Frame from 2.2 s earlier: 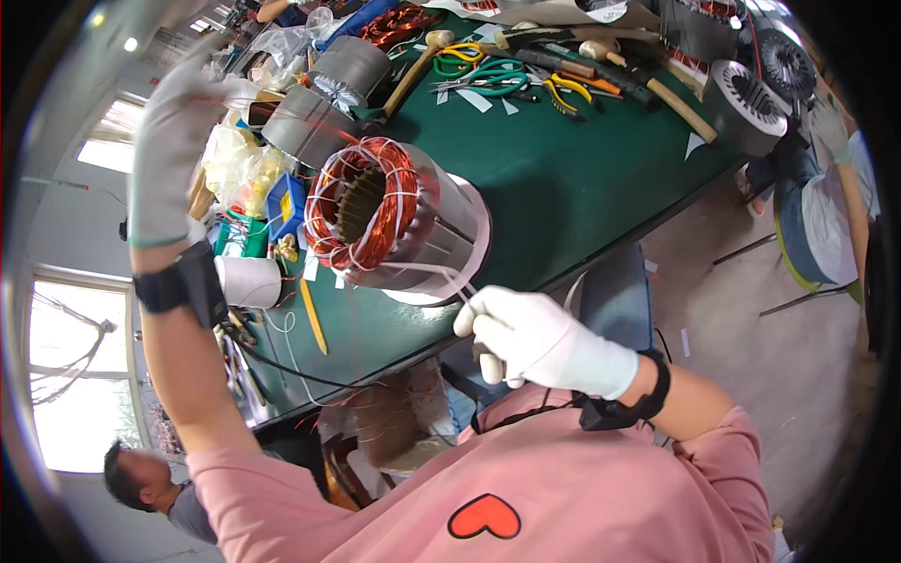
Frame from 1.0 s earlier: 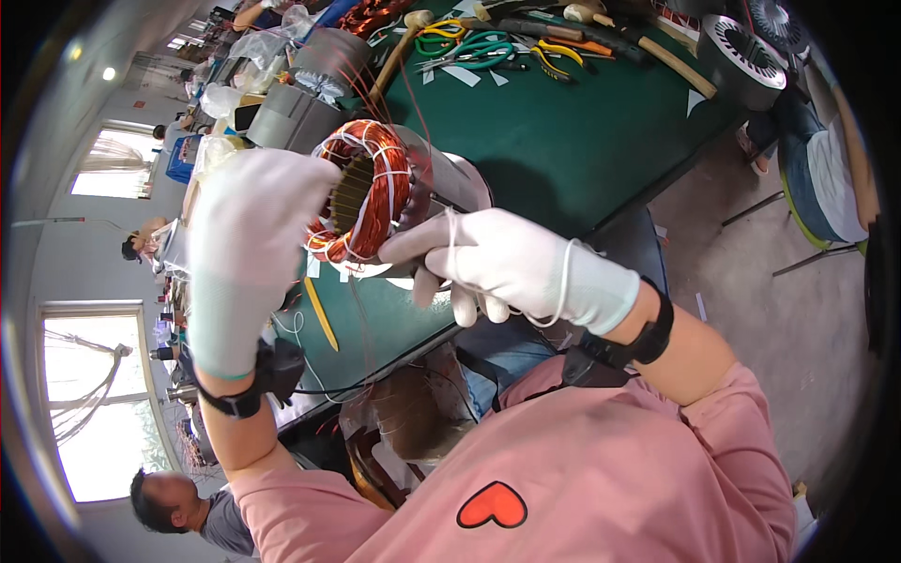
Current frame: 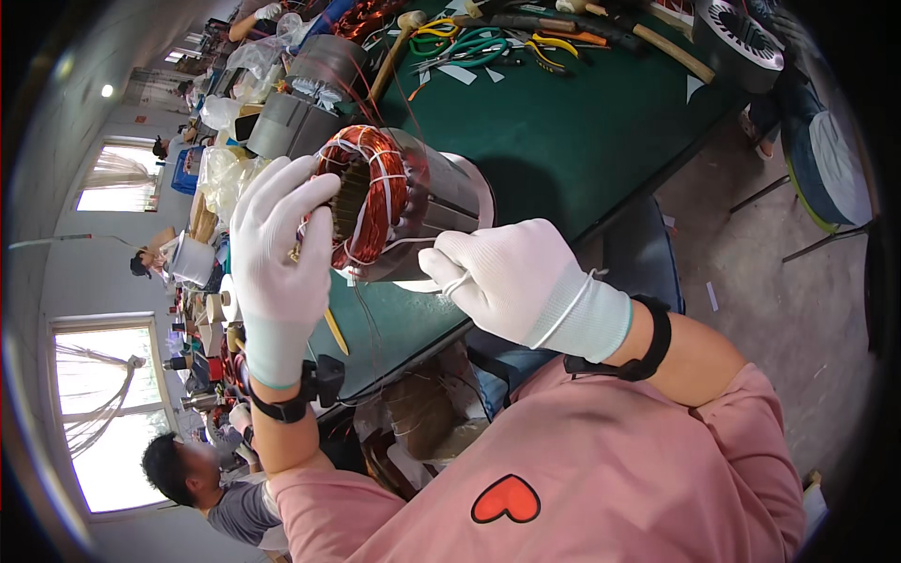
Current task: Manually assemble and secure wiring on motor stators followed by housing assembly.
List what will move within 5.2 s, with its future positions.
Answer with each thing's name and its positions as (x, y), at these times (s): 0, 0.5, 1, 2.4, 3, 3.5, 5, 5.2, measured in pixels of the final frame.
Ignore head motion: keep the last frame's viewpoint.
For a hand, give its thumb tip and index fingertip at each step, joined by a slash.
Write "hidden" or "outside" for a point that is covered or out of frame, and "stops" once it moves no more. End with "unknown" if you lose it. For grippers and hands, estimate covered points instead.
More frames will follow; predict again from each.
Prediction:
stator with copper windings: (394, 201) (387, 201) (387, 201) (387, 201) (371, 205) (380, 209) (376, 198) (378, 197)
white binding cord: (453, 281) (438, 245) (441, 249) (594, 250) (403, 247) (509, 251) (467, 240) (471, 238)
lacing hook with cloth-wrapped handle: (446, 271) (434, 267) (441, 281) hidden (423, 269) (648, 200) (481, 100) (445, 63)
left hand: (319, 217)/(331, 189) (364, 262)/(379, 231) (322, 238)/(320, 218) (365, 260)/(358, 231) (395, 252)/(369, 232) (388, 232)/(366, 226) (391, 245)/(371, 216) (392, 249)/(371, 218)
right hand: (435, 259)/(466, 268) (428, 285)/(457, 279) (457, 297)/(478, 304) (752, 207)/(727, 174) (429, 286)/(447, 299) (635, 249)/(631, 218) (486, 163)/(440, 146) (472, 136)/(417, 138)

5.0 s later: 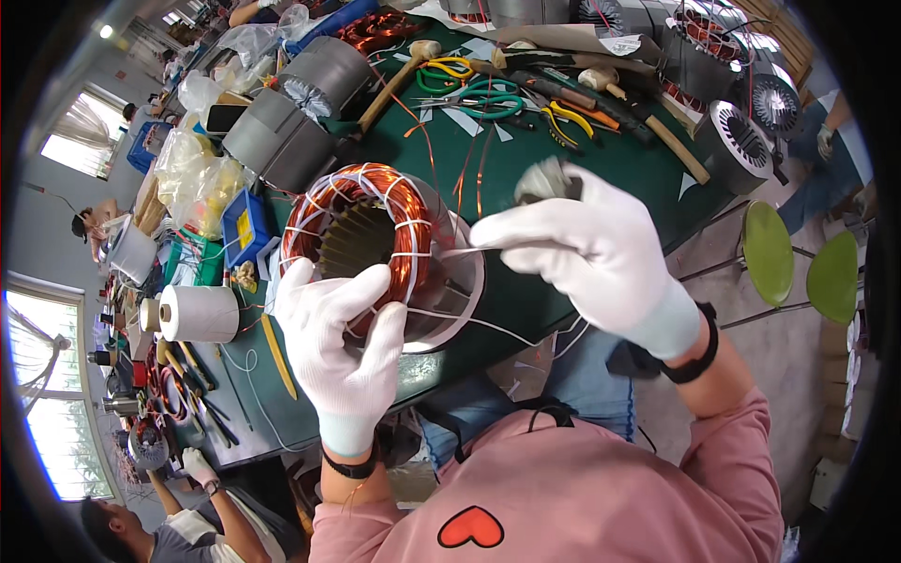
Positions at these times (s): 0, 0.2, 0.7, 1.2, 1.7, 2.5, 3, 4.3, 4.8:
stator with copper windings: (377, 251) (379, 249) (381, 246) (377, 247) (371, 249) (384, 255) (383, 250) (368, 263) (397, 265)
white binding cord: (500, 331) (499, 326) (501, 318) (530, 251) (494, 317) (489, 285) (487, 291) (613, 276) (488, 269)
lacing hook with cloth-wrapped handle: (545, 186) (511, 129) (485, 114) (398, 111) (437, 193) (439, 383) (539, 114) hidden (520, 318)
left hand: (390, 309)/(381, 277) (391, 313)/(379, 279) (388, 316)/(377, 282) (390, 314)/(378, 280) (390, 311)/(378, 276) (396, 327)/(385, 266) (427, 328)/(418, 306) (476, 317)/(464, 297) (552, 420)/(550, 409)
right hand: (528, 251)/(492, 225) (512, 214)/(463, 207) (494, 197)/(452, 193) (444, 187)/(417, 188) (446, 260)/(414, 251) (443, 455)/(433, 454) (497, 187)/(473, 142) (768, 283)/(765, 266) (534, 274)/(536, 318)

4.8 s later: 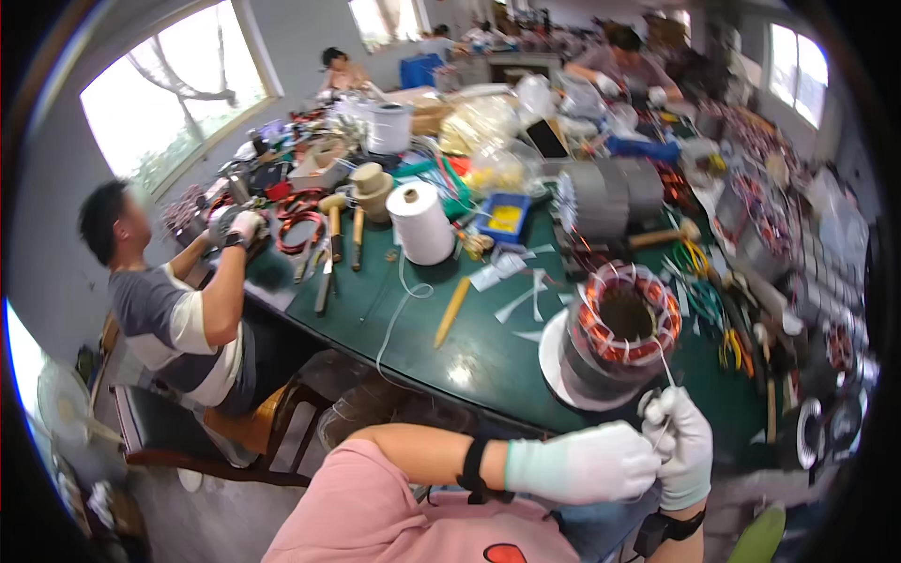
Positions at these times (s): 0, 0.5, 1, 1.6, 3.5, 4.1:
white binding cord: (666, 369) (657, 365) (606, 424) (574, 432) (589, 387) (541, 438)
lacing hook with cloth-wrapped handle: (653, 408) (657, 397) (631, 407) (665, 448) hidden hidden
green-handled scissors: (700, 303) (700, 303) (700, 303) (700, 303) (660, 411) (694, 383)
left hand: (627, 478)/(634, 469) (622, 343)/(635, 319) (634, 374)/(633, 335) (586, 424)/(620, 395) (593, 379)/(592, 370) (535, 398)/(538, 398)
right hand: (677, 390)/(663, 412) (685, 397)/(654, 409) (643, 419)/(618, 431) (615, 479)/(612, 454) (649, 427)/(643, 410) (705, 402)/(701, 363)

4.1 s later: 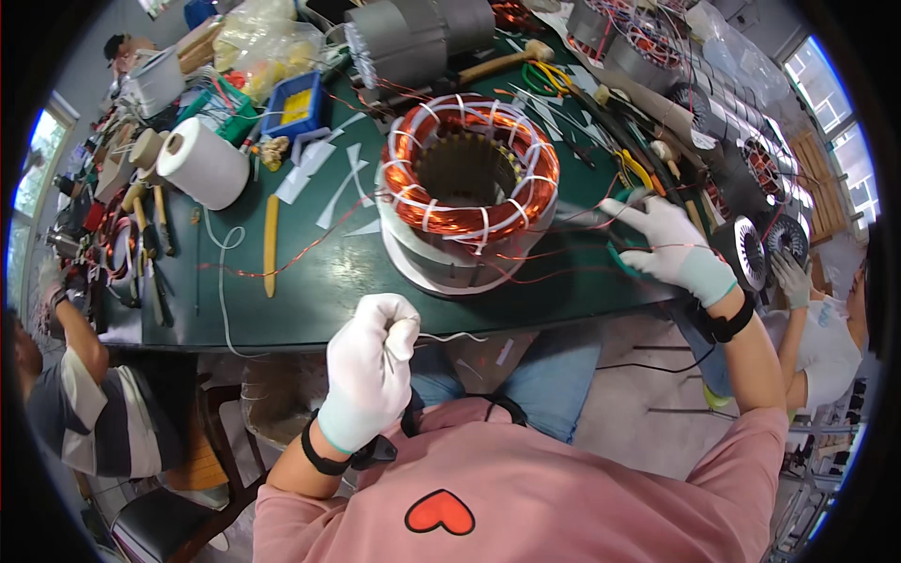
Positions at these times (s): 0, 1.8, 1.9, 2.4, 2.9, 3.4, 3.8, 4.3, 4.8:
stator with copper windings: (466, 190) (466, 190) (466, 190) (466, 190) (434, 196) (480, 185) (474, 185) stops
white binding cord: (448, 338) (345, 14) (332, 68) stops
green-handled scissors: (608, 232) (619, 205) stops
left hand: (406, 324)/(409, 323) outside outside (348, 374)/(364, 350) (404, 80)/(450, 127) (484, 50)/(488, 76) (470, 48)/(484, 71) (430, 127)/(446, 132) (228, 306)/(252, 233)
right hand: (630, 255)/(613, 209) (551, 299)/(542, 283) (542, 301)/(534, 283) (514, 285)/(516, 285) (493, 280)/(495, 275) (494, 277)/(493, 270) (491, 281)/(491, 273) (492, 282)/(493, 279) (642, 401)/(638, 396)

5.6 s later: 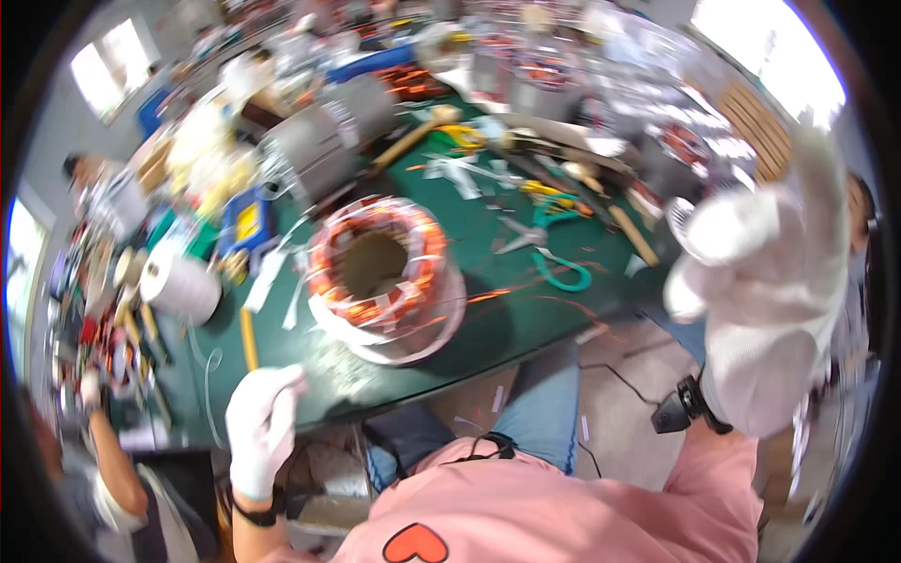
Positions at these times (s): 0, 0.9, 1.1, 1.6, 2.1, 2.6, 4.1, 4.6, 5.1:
rectangular white insulation paper: (266, 279) (266, 279) (266, 279) (266, 279) (275, 305) (266, 316) (247, 221) (279, 218) (279, 218)
left hand: (285, 390)/(296, 375) (269, 317)/(257, 288) (261, 266)/(250, 268) (251, 295)/(248, 290) (264, 330)/(248, 311) (245, 328)/(238, 331) (226, 241)/(232, 238) (240, 248)/(242, 244) (306, 280)/(304, 257)
right hand: (735, 268)/(764, 140) (584, 281)/(608, 250) (583, 282)/(586, 260) (581, 289)/(573, 280) (580, 288)/(572, 280) (575, 288)/(567, 279) (569, 293)/(560, 284) stops

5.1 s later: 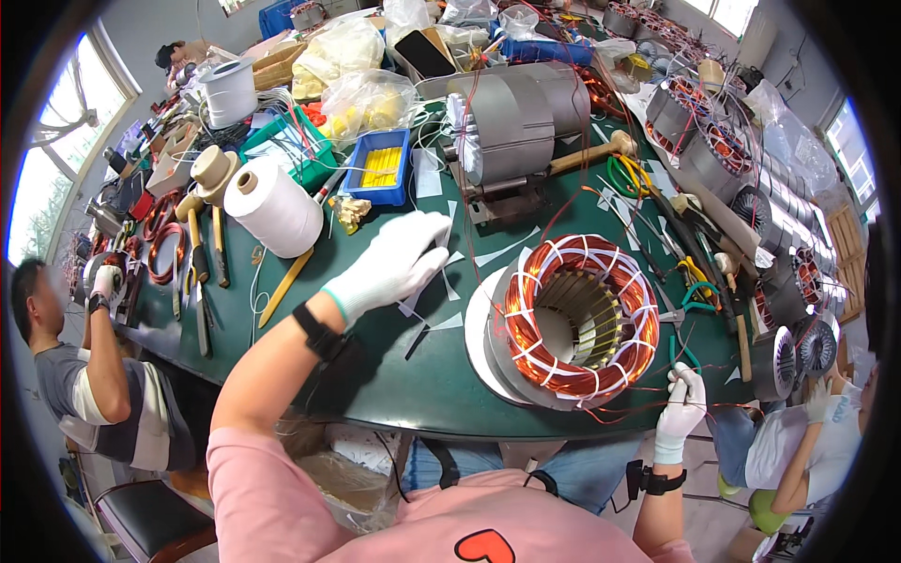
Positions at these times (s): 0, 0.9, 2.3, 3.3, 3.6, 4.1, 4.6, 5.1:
stator with copper windings: (574, 324) (574, 324) (574, 324) (574, 324) (561, 329) (475, 356) (360, 314) (343, 283)
green-handled scissors: (681, 318) (681, 318) (681, 318) (683, 296) stops
white paper offcuts: (434, 281) (353, 329) hidden hidden hidden hidden hidden hidden
left hand: (444, 257)/(447, 229) (436, 407)/(434, 348) (723, 232)/(705, 239) (459, 391)/(492, 331) (521, 359)/(552, 323) (421, 407)/(412, 392) (287, 334)/(300, 306) (398, 418)/(386, 383)
right hand: (681, 379)/(678, 369) (677, 376)/(673, 365) (703, 302)/(684, 261) (657, 313)/(651, 292) (583, 374)/(582, 333) (539, 350)/(544, 294) (596, 361)/(588, 333) (595, 300)/(597, 282)

